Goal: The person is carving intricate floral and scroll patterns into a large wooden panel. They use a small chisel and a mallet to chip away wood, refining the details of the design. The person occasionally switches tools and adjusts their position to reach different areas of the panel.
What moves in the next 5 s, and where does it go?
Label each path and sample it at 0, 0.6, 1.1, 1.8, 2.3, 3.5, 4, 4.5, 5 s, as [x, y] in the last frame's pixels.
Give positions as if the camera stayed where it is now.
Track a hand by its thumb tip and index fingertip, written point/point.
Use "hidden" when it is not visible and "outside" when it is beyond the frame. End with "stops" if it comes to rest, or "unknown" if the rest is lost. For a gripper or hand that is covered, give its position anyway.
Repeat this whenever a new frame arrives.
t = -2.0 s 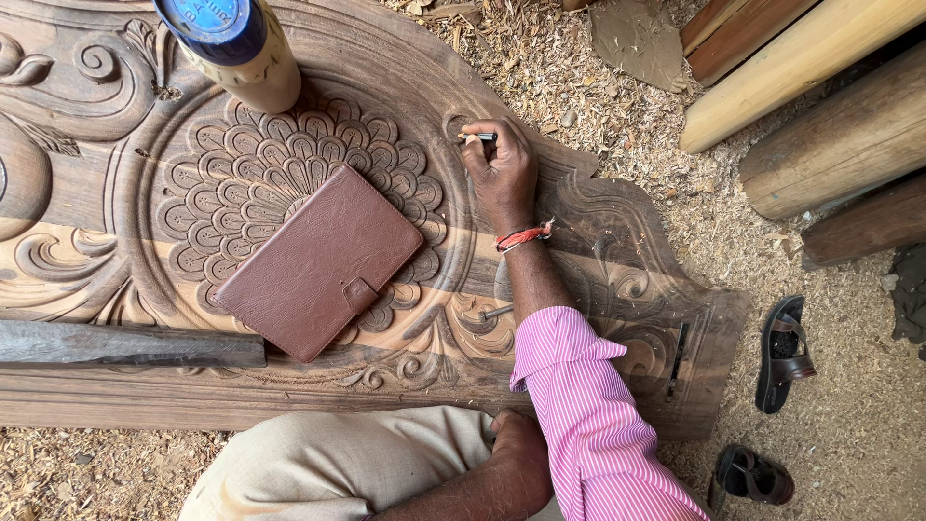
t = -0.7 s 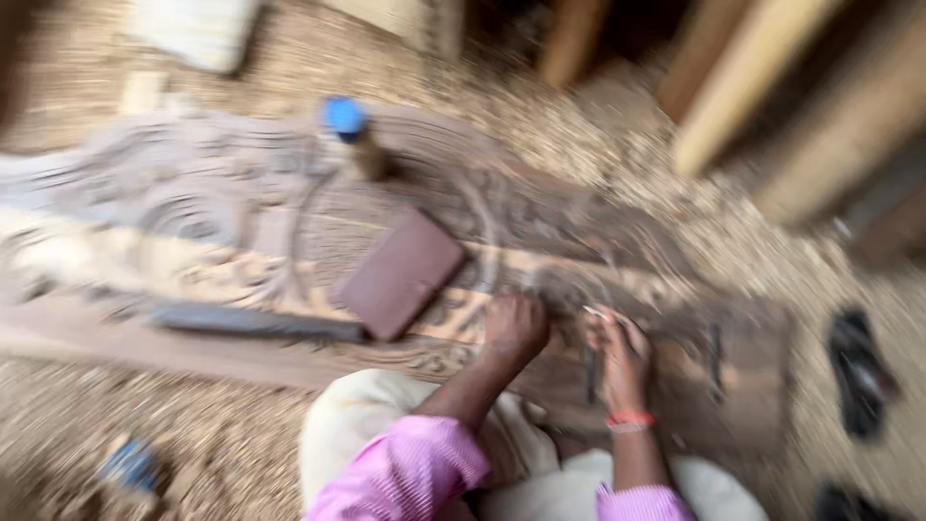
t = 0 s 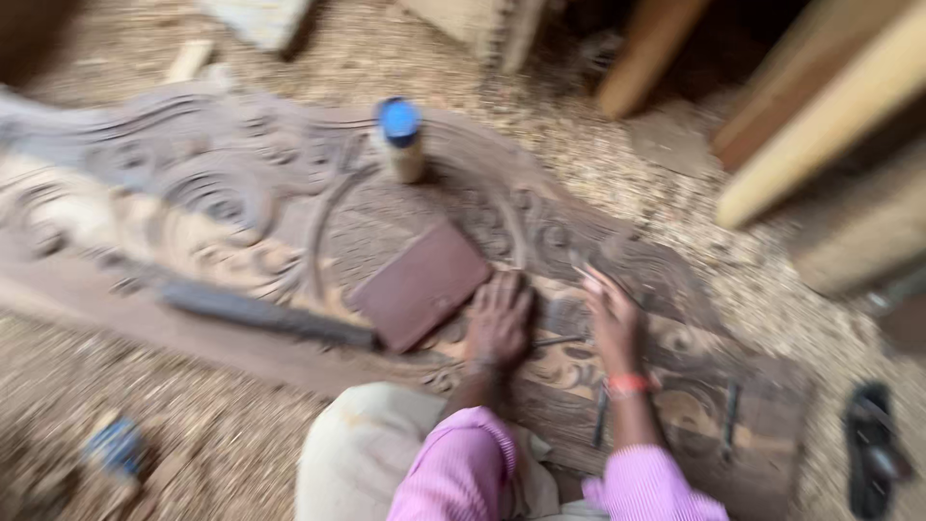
short pencil: [586, 275] [533, 180] [532, 184] [541, 183] [535, 182] [521, 179] [530, 188] [514, 192] [517, 196]
left hand: [521, 316]/[526, 288] [522, 296]/[523, 266] [520, 292]/[519, 258] [510, 288]/[509, 258] [508, 290]/[508, 261] [518, 292]/[515, 260] [520, 291]/[516, 261] [510, 286]/[507, 256] [512, 287]/[505, 259]
right hand: [593, 285]/[592, 267] [534, 182]/[530, 176] [528, 184]/[532, 184] [539, 184]/[533, 175] [533, 189]/[532, 175] [518, 179]/[520, 171] [529, 189]/[533, 185] [513, 192]/[514, 188] [517, 198]/[516, 193]

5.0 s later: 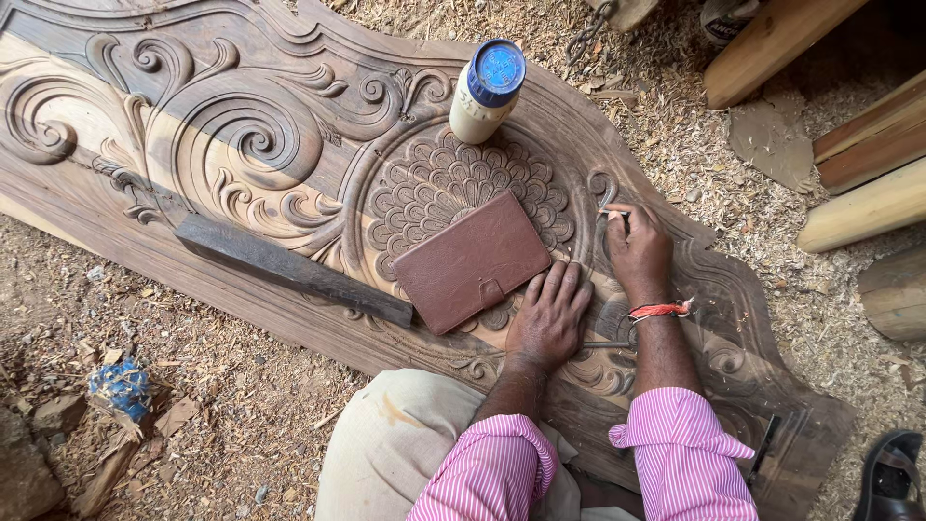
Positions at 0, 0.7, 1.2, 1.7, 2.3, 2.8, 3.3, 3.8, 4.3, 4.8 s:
short pencil: [615, 213] [647, 220] [645, 217] [647, 219] [663, 232] [651, 217] [642, 217] [643, 221] [645, 226] [642, 229]
right hand: [615, 215]/[614, 208] [651, 218]/[643, 211] [650, 215]/[640, 209] [651, 217]/[642, 210] [664, 231]/[658, 222] [660, 215]/[651, 211] [645, 216]/[637, 211] [641, 218]/[636, 212] [650, 226]/[647, 219] [643, 231]/[643, 224]

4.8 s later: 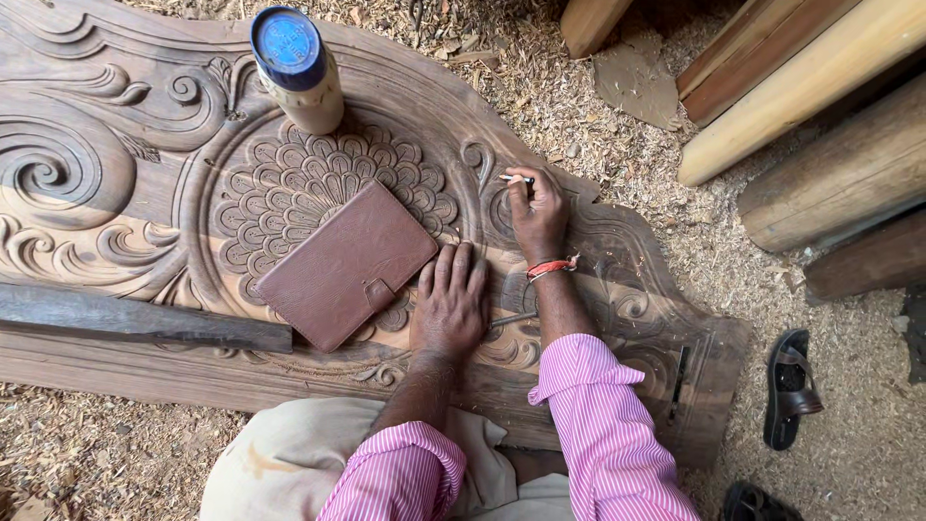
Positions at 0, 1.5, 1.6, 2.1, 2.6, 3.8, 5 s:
short pencil: [517, 178] [521, 174] [514, 176] [511, 170] [514, 174] [609, 461] outside
left hand: [485, 290]/[479, 254] [483, 289]/[479, 252] [483, 289]/[479, 252] [482, 287]/[478, 251] [481, 288]/[476, 252] [490, 316]/[486, 289] [489, 461]/[486, 446]
right hand: [518, 180]/[516, 172] [520, 174]/[517, 166] [511, 175]/[511, 167] [509, 173]/[509, 161] [513, 174]/[511, 166] [620, 474]/[605, 449] outside/[693, 520]

